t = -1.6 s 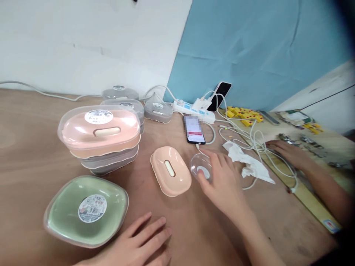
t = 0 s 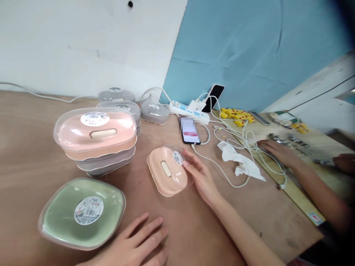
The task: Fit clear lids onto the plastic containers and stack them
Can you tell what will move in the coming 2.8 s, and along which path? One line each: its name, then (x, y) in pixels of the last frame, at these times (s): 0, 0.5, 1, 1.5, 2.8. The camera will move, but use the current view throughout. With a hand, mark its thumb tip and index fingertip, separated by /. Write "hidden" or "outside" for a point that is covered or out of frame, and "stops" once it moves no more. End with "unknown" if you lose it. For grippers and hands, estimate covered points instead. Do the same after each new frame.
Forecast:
small peach plastic container: (167, 172) (167, 172) (164, 172) (164, 171) (170, 152)
small clear lid with sticker: (169, 168) (169, 168) (165, 168) (165, 168) (171, 150)
right hand: (184, 160)/(182, 149) (167, 187)/(171, 159) (163, 192)/(164, 167) (164, 191)/(163, 169) (181, 169)/(179, 154)

